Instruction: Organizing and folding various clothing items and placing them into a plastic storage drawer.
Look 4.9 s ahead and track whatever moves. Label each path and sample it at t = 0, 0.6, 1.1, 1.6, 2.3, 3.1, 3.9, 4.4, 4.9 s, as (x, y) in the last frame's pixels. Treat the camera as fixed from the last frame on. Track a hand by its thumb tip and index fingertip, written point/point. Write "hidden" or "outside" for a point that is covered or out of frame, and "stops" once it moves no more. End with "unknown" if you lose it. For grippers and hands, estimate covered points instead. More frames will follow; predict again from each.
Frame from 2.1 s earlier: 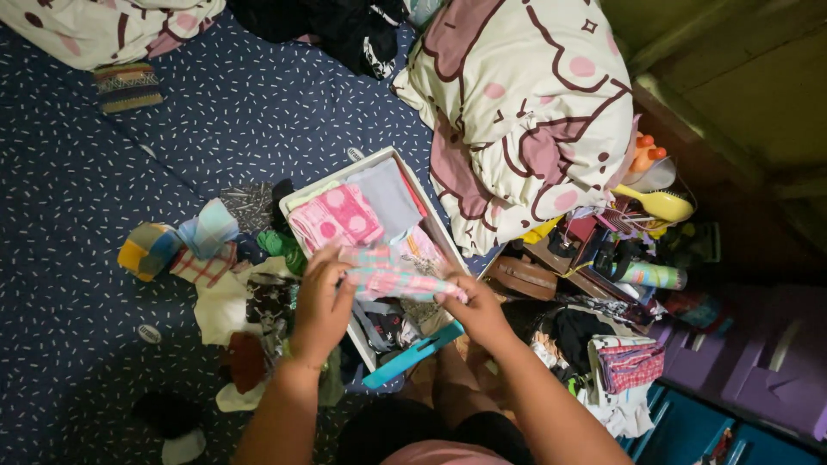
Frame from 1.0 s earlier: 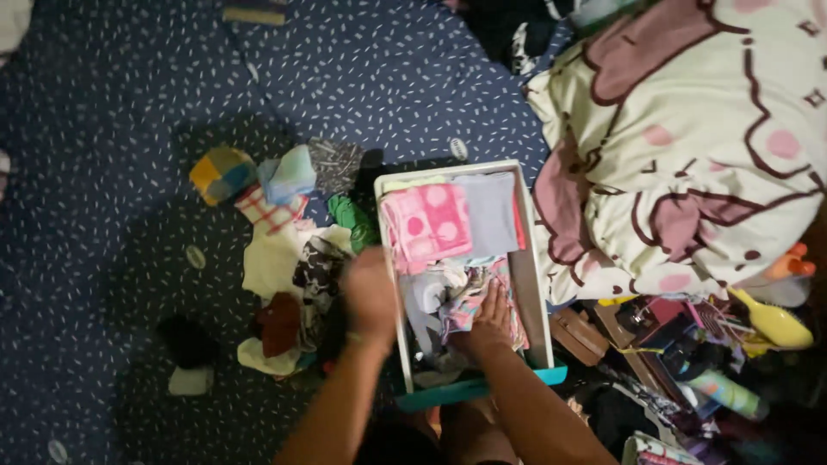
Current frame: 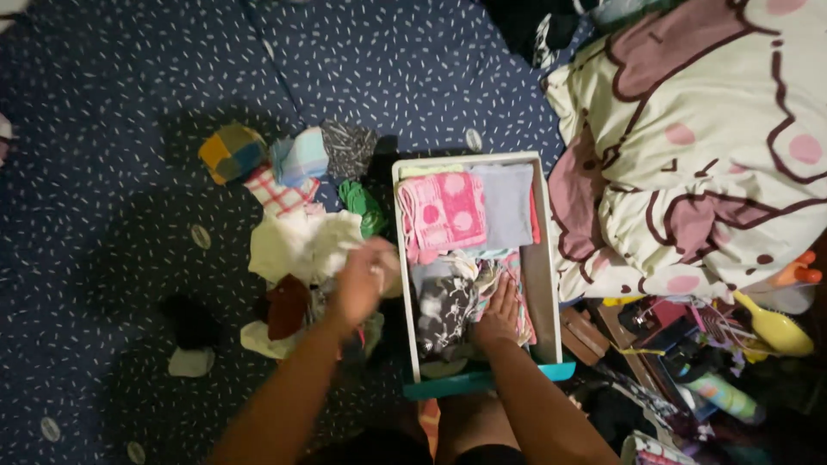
folded white cloth: (282, 245) (268, 244) (405, 276) (477, 319) (461, 332) (486, 340) (453, 291) (479, 294) (479, 294)
folded white cloth: (332, 240) (332, 240) (332, 240) (332, 240) (323, 248) (457, 331) hidden hidden hidden
pale pink patterned cloth: hidden hidden (324, 224) (324, 224) (324, 224) (324, 224) (315, 246) (485, 334) (557, 332)
left hand: (387, 265)/(376, 251) (268, 261)/(245, 265) (377, 304)/(342, 274) (433, 317)/(410, 296) (301, 266)/(292, 267) (423, 324)/(428, 306) (295, 260)/(289, 246) (446, 326)/(448, 296) (477, 352)/(485, 336)
right hand: (476, 318)/(495, 291) (476, 319)/(493, 287) (482, 322)/(495, 295) (493, 333)/(497, 308) (485, 345)/(477, 315) (515, 332)/(505, 316) (424, 306)/(430, 275) (461, 338)/(471, 278) (552, 286)/(573, 256)

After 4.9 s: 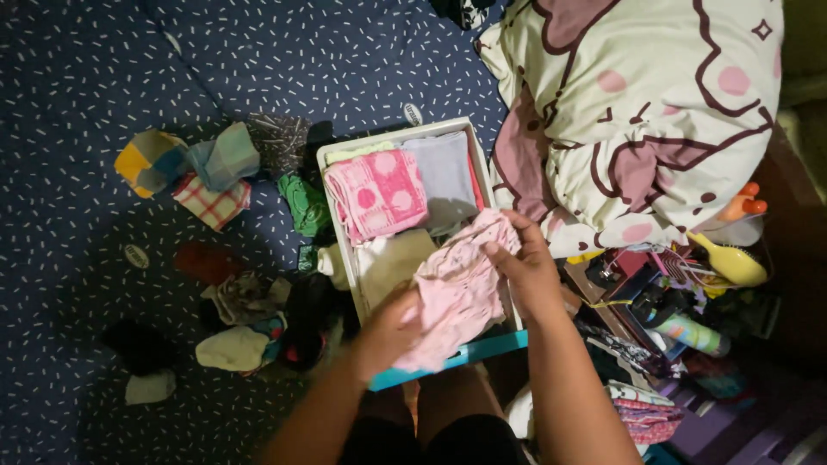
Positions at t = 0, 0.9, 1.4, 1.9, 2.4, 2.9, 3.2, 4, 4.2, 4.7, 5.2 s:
pale pink patterned cloth: (459, 287) (466, 257) (474, 257) stops
light blue plaid cloth: (225, 156) (240, 164) (244, 203) (389, 267) (443, 307) (447, 264) (455, 249) (438, 313) stops
red and white plaid cloth: (212, 201) (198, 201) (209, 194) (371, 238) (421, 247) hidden hidden hidden hidden hidden hidden
yellow and blue checked cloth: (151, 163) (151, 163) (151, 163) (151, 163) (151, 163) (151, 163) (151, 163) (198, 167) (295, 212) (287, 210) (433, 266)
bright green bandana: (305, 204) (305, 204) (305, 204) (305, 204) (305, 204) (305, 204) (305, 204) (305, 204) (305, 204) (328, 213) (491, 290)
left hand: (423, 322)/(428, 305) (247, 180)/(212, 173) (221, 216)/(217, 228) (373, 295)/(368, 288) (410, 287)/(409, 280) (427, 289)/(431, 262) (424, 290)/(433, 262) (190, 184)/(189, 179) (284, 222)/(285, 208) (317, 229)/(318, 239) (410, 277)/(414, 287)
right hand: (485, 247)/(503, 215) (440, 302)/(453, 265) (442, 303)/(455, 267) (426, 271)/(418, 248) (468, 307)/(491, 263) (478, 293)/(469, 249) (436, 285)/(447, 247) (432, 286)/(444, 252) (430, 287)/(443, 253) (423, 283)/(435, 246) (494, 293)/(499, 267)

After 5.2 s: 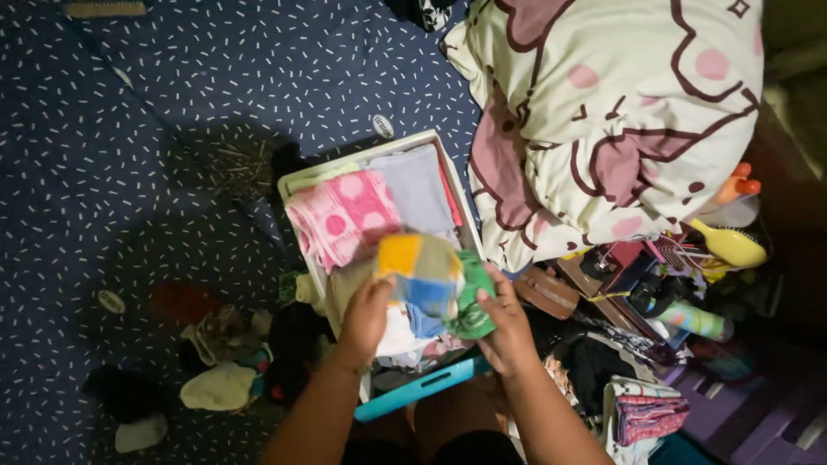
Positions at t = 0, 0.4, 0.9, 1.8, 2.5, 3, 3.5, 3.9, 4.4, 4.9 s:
yellow and blue checked cloth: (417, 271) (397, 261) stops
bright green bandana: (472, 297) (472, 305) (451, 315) (449, 294) (421, 253) (415, 264) stops
dark gray patterned cloth: (240, 168) (240, 168) (240, 168) (240, 168) (264, 181) (256, 179) (410, 249) (404, 248) (413, 263) (413, 263)
black sock bundle: (286, 158) (286, 158) (286, 158) (286, 158) (286, 158) (286, 158) (286, 158) (283, 176) (346, 291) (392, 368)
left hand: (395, 285)/(401, 294) (469, 320)/(446, 291) (435, 308)/(419, 309) (440, 300)/(421, 294) (271, 204)/(264, 212) (276, 212)/(258, 201) (296, 268)/(284, 256) (311, 177)/(278, 174) (327, 278)/(312, 272) (296, 305)/(278, 292)
right hand: (482, 294)/(487, 266) (468, 316)/(484, 276) (473, 313)/(474, 289) (477, 282)/(482, 278) (437, 289)/(437, 257) (431, 289)/(430, 255) (451, 283)/(472, 243) (412, 296)/(431, 254) (412, 291)/(433, 250) (409, 339)/(409, 321)

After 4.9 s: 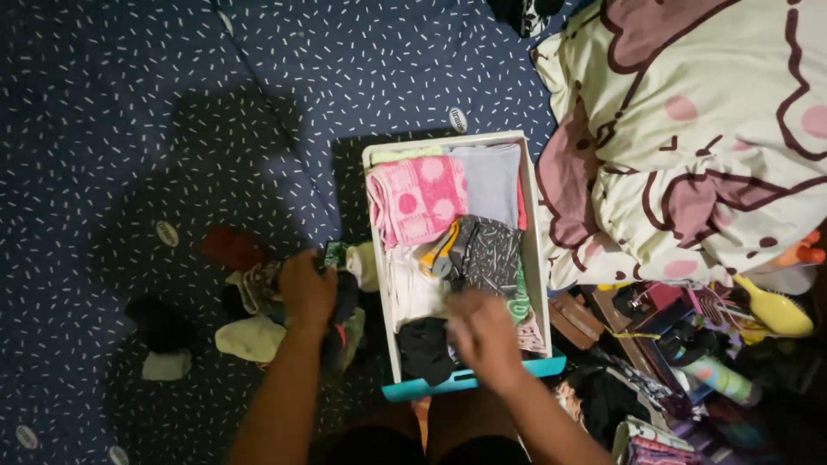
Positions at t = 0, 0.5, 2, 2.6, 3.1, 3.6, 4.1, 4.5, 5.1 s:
dark green paisley bandana: (333, 256) (330, 241) (486, 291) stops
black and red sock bundle: (339, 342) (339, 342) (428, 336) (442, 329) (448, 338) (454, 346) stops
olive green towel: (349, 338) (349, 338) (349, 338) (330, 311) (418, 310) (435, 201) (423, 200) stops
rolled black socks: (342, 293) (342, 293) (342, 293) (342, 293) hidden hidden hidden (345, 288) (398, 296)
black sock bundle: hidden hidden hidden hidden hidden hidden (366, 322) (356, 329) (449, 293)
left hand: (333, 268)/(318, 252) (328, 251)/(316, 252) (405, 359)/(393, 318) (339, 344)/(320, 328) (433, 355)/(386, 289) (359, 274)/(325, 247) (349, 267)/(343, 254) (344, 300)/(327, 274) (398, 318)/(391, 293)
right hand: (448, 324)/(450, 306) (424, 354)/(419, 348) (427, 356)/(431, 302) (427, 351)/(429, 314) (459, 344)/(450, 322) (449, 196)/(453, 166) (388, 222)/(388, 179) (395, 225)/(398, 178) (471, 314)/(469, 282)

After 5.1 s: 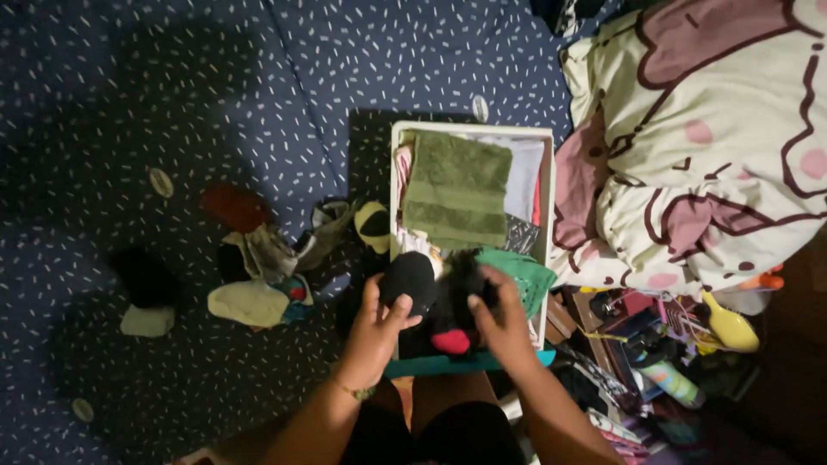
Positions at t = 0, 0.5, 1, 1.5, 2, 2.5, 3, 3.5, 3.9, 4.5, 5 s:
rolled black socks: (407, 282) (445, 292) (423, 288) stops
rolled black socks: (351, 304) (356, 284) (360, 269) (365, 258) (503, 279) hidden hidden hidden hidden hidden hidden
rolled white and gray socks: (373, 225) (373, 225) (373, 225) (353, 227) (440, 249) (425, 243) stops
gray patterned socks: (265, 252) (265, 252) (265, 252) (265, 252) (265, 252) (260, 249) (406, 282) (535, 148) (530, 166) stops
light gray socks: (326, 230) (326, 230) (326, 230) (326, 230) (326, 230) (326, 230) (326, 230) (327, 205) (441, 261) (514, 256) (514, 318)
white and blue cartoon socks: (256, 302) (256, 302) (256, 302) (256, 302) (256, 302) (256, 302) (256, 302) (256, 302) (256, 302) (260, 302) (402, 319)
left hand: (407, 304)/(399, 278) (370, 293)/(370, 283) (371, 300)/(351, 273) (371, 276)/(355, 244) (438, 308)/(430, 271) (290, 265)/(252, 260) (374, 316)/(369, 285) (327, 232)/(312, 220) (426, 321)/(413, 289) (260, 296)/(235, 301) (370, 327)/(352, 308)
right hand: (477, 308)/(480, 275) (437, 328)/(458, 290) (466, 309)/(466, 285) (494, 294)/(501, 274) (485, 276)/(504, 246) (407, 297)/(408, 251) (436, 313)/(438, 285) (517, 212)/(523, 176) (515, 315)/(516, 245) (485, 291)/(499, 264) (442, 351)/(451, 297)

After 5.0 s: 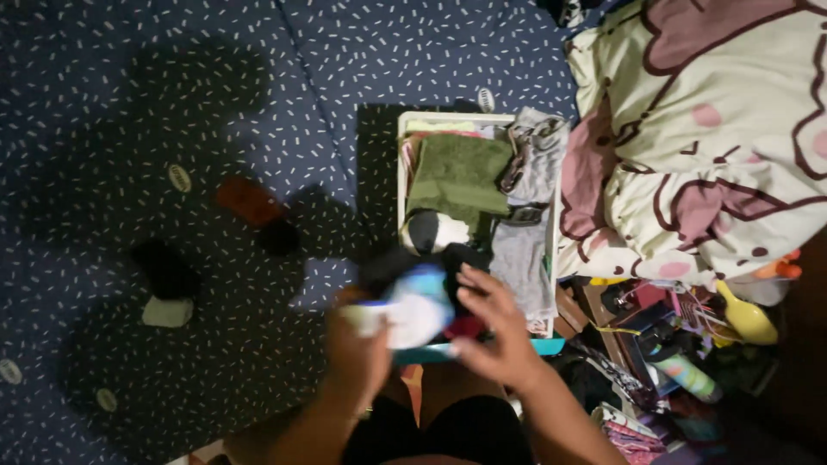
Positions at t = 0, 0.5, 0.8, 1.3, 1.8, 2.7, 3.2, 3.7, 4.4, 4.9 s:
white and blue cartoon socks: (411, 310) (522, 248) (529, 260) stops
black socks with pink mark: (385, 271) (434, 251) (472, 250) (453, 207) (474, 214) stops
small black sock roll: (278, 238) (278, 238) (278, 238) (302, 231) (272, 191) (379, 262) hidden hidden hidden hidden
rust red socks: (248, 200) (248, 200) (248, 200) (248, 200) (243, 187) (343, 259) (552, 323) (478, 293) (524, 296) (573, 342)
folded black socks: (164, 270) (164, 270) (164, 270) (164, 270) (164, 270) (384, 283) hidden hidden hidden hidden
stack of pink and white cloths: (631, 437) (631, 437) (631, 437) (631, 437) (631, 437) (631, 437) (631, 437) (632, 451) outside (669, 440)
left hand: (380, 318)/(361, 300) (434, 272)/(411, 268) (466, 264)/(443, 261) (316, 256)/(289, 225) (289, 212)/(263, 195) (387, 307)/(369, 266) (505, 349)/(520, 325) (468, 325)/(461, 301) (524, 331)/(513, 306) outside/(689, 442)
right hand: (450, 340)/(458, 286) (542, 278)/(550, 250) (491, 312)/(521, 263) (491, 248)/(471, 222) (463, 340)/(459, 330) (477, 339)/(481, 342) (582, 457)/(593, 446) (655, 454)/outside outside outside/(700, 447)

